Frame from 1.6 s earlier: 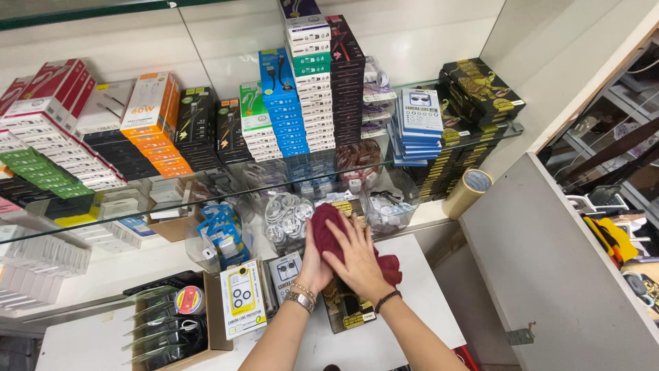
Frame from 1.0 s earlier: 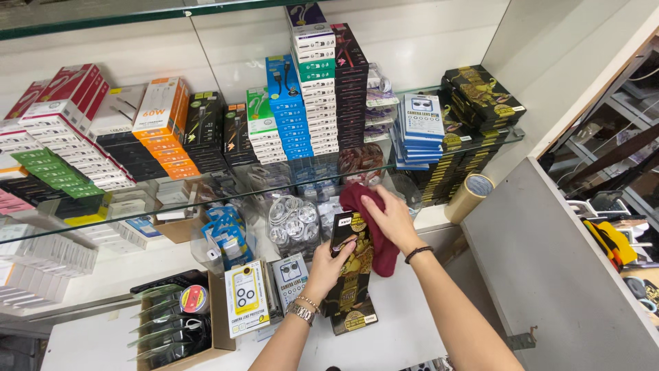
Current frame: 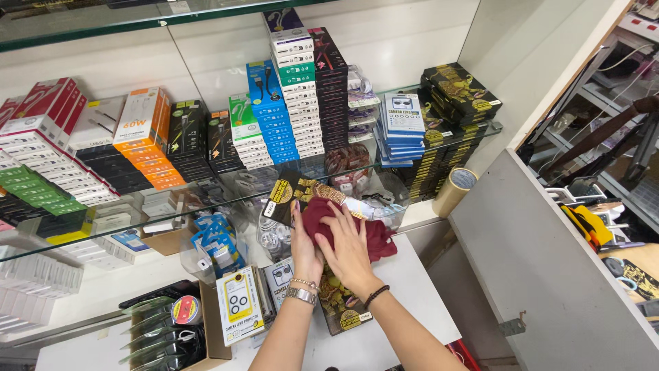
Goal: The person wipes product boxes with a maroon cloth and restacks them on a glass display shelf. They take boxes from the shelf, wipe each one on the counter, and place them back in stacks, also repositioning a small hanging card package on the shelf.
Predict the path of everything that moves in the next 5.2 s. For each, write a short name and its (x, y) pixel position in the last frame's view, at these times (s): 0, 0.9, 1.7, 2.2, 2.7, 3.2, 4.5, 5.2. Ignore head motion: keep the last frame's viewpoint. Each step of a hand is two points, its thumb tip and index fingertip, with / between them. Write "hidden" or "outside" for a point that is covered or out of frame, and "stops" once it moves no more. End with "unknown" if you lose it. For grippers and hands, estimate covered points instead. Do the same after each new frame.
maroon cloth: (345, 229) (382, 260) (381, 300) (381, 300) (381, 300) (381, 300) (383, 264) (387, 202)
black and gold elephant box: (309, 204) (319, 226) (462, 150) (470, 96) (461, 91) (463, 85) stops
black and gold elephant box: (341, 301) (341, 301) (341, 301) (341, 301) (341, 301) (341, 301) (330, 249) (356, 253)
left hand: (295, 212)/(299, 201) (301, 214)/(295, 211) (437, 170)/(431, 161) (457, 130)/(438, 129) (445, 157)/(439, 153) (385, 227)/(395, 235) (319, 244)/(316, 235) (354, 244)/(355, 242)
right hand: (323, 237)/(329, 221) (381, 240)/(381, 233) (487, 158)/(468, 155) (478, 129)/(474, 131) (469, 114)/(469, 113) (423, 194)/(418, 191) (381, 273)/(381, 251) (380, 211)/(394, 201)

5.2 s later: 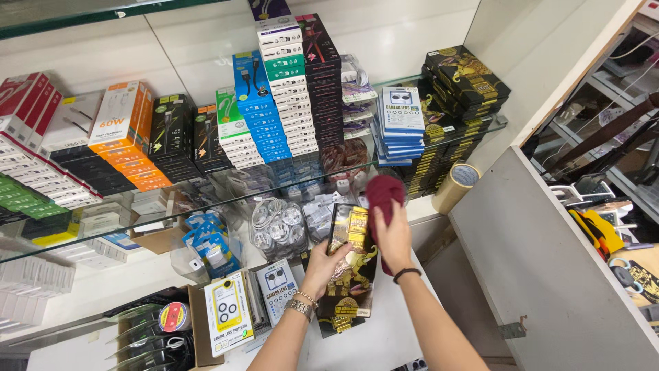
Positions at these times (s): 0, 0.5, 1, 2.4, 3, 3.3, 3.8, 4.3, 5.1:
maroon cloth: (385, 201) (390, 235) (366, 236) (389, 286) stops
black and gold elephant box: (350, 260) (355, 251) (327, 240) (351, 260) (355, 260) (354, 255) (360, 262) (369, 276) (355, 267)
left hand: (350, 245)/(351, 242) (355, 252)/(349, 246) (320, 227)/(324, 226) (345, 260)/(349, 257) (354, 263)/(349, 266) (354, 259)/(351, 258) (353, 248)/(359, 249) (352, 251)/(360, 254) (343, 246)/(351, 248)
right hand: (377, 210)/(392, 199) (384, 196)/(379, 197) (360, 240)/(364, 234) (361, 240)/(348, 228) (373, 228)/(371, 234) (376, 227)/(370, 231) (381, 214)/(381, 221) (389, 212)/(384, 217) (388, 209)/(385, 212)

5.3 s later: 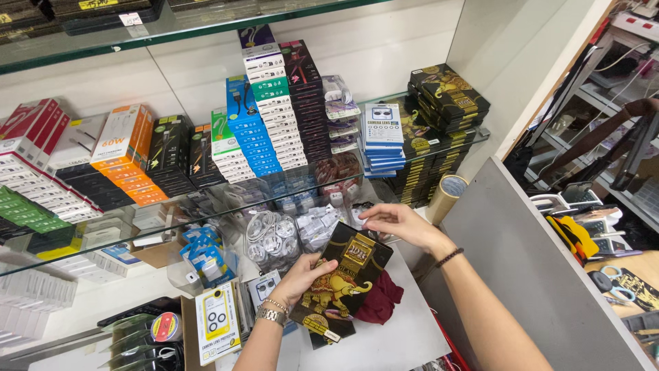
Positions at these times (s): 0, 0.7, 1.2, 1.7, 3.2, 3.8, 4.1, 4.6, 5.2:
maroon cloth: (380, 300) (380, 300) (380, 300) (380, 300) (380, 300) (380, 300) (366, 290) (340, 281) (357, 241)
black and gold elephant box: (342, 281) (344, 280) (339, 273) (354, 274) (450, 97) (449, 89) stops
black and gold elephant box: (323, 322) (323, 322) (323, 322) (323, 322) (323, 322) (323, 322) (320, 289) (328, 281) (326, 267)
left hand: (335, 263)/(341, 266) (332, 258)/(342, 260) (325, 248)/(334, 251) (332, 246)/(349, 246) (432, 173)/(429, 168) (332, 243)/(331, 243) (327, 286)/(297, 278) (332, 272)/(340, 267) (352, 271)/(351, 260)
right hand: (371, 227)/(364, 223) (374, 226)/(367, 226) (368, 212)/(361, 218) (356, 241)/(354, 223) (470, 115)/(472, 115) (404, 220)/(402, 214) (356, 310)/(361, 271) (343, 300)/(353, 269) (367, 227)/(370, 219)

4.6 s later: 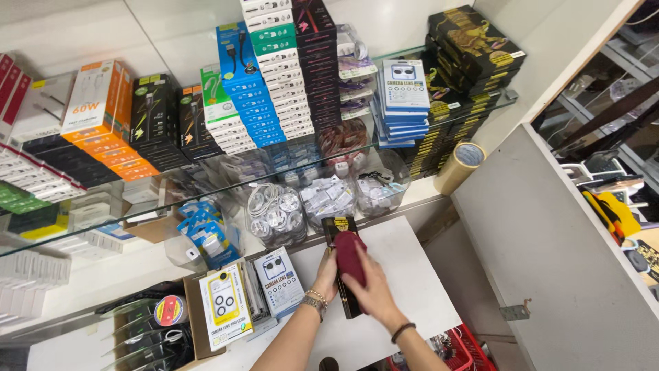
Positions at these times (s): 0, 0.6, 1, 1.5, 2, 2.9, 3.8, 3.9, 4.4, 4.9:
maroon cloth: (350, 258) (374, 218) (390, 227) (381, 227) (395, 247) (371, 263) stops
black and gold elephant box: (344, 263) (357, 254) (365, 264) (333, 241) (321, 233) (525, 133) (505, 19) (512, 12) (494, 22) (501, 24)
left hand: (337, 245)/(346, 239) (363, 246)/(360, 234) (357, 231)/(357, 223) (299, 212)/(316, 203) (281, 212)/(293, 198) (465, 170)/(448, 141) (451, 119)/(432, 102) (444, 128)/(428, 110) (438, 155)/(424, 124) (445, 142)/(440, 121)
right hand: (350, 274)/(361, 242) (379, 200)/(382, 190) (394, 185)/(403, 182) (375, 233)/(384, 220) (394, 229)/(399, 226) (500, 191)/(498, 173) (480, 67)/(505, 67) (478, 64)/(496, 64) (420, 53)/(413, 59) (426, 87)/(417, 88)

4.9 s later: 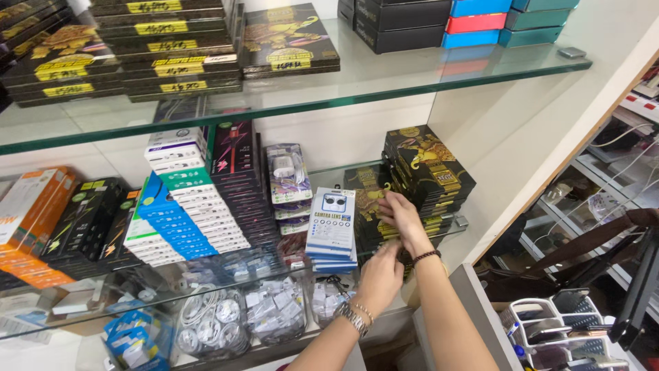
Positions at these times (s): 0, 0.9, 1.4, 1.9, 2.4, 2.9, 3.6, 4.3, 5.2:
stack of blue camera lens boxes: hidden (340, 210) (349, 199) (347, 203) (414, 157) (435, 134) stops
stack of blue camera lens boxes: (334, 264) (334, 264) (334, 264) (334, 264) (334, 264) (334, 264) (335, 237) (349, 203) (411, 165)
left hand: (399, 260)/(396, 236) (330, 201)/(340, 201) (343, 207)/(335, 183) (346, 210)/(322, 178) (384, 176)/(356, 174) (398, 196)/(379, 186) (319, 223)/(305, 222) (349, 222)/(329, 183) (398, 176)/(378, 173)
right hand: (389, 195)/(383, 193) (357, 206)/(353, 208) (365, 205)/(363, 192) (354, 224)/(358, 193) (425, 163)/(424, 164) (462, 128)/(455, 133) (369, 195)/(366, 199) (356, 230)/(368, 189) (428, 178)/(421, 179)

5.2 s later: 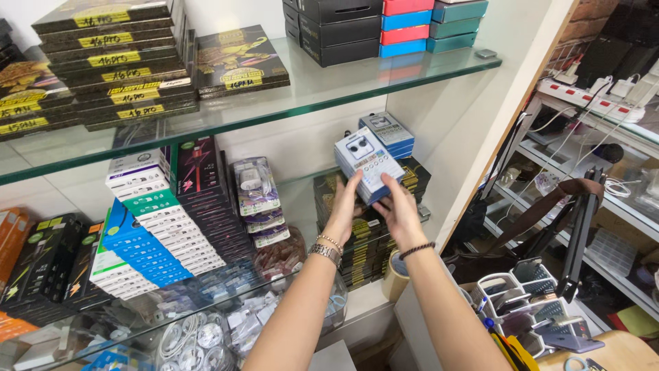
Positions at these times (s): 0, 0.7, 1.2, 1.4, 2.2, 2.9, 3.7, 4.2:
stack of blue camera lens boxes: (368, 165) (396, 123) (392, 116) (391, 118) (385, 115) stops
left hand: (359, 177)/(342, 177) (371, 240)/(351, 240) (368, 239)/(354, 233) (354, 229)/(348, 222) (238, 298)/(248, 292) outside outside/(251, 369) (225, 362)/(255, 343)
right hand: (386, 176)/(381, 177) (403, 137)/(406, 135) (397, 132)/(398, 129) (395, 138)/(395, 134) (278, 276)/(274, 276) outside/(240, 361) outside outside/(245, 359)

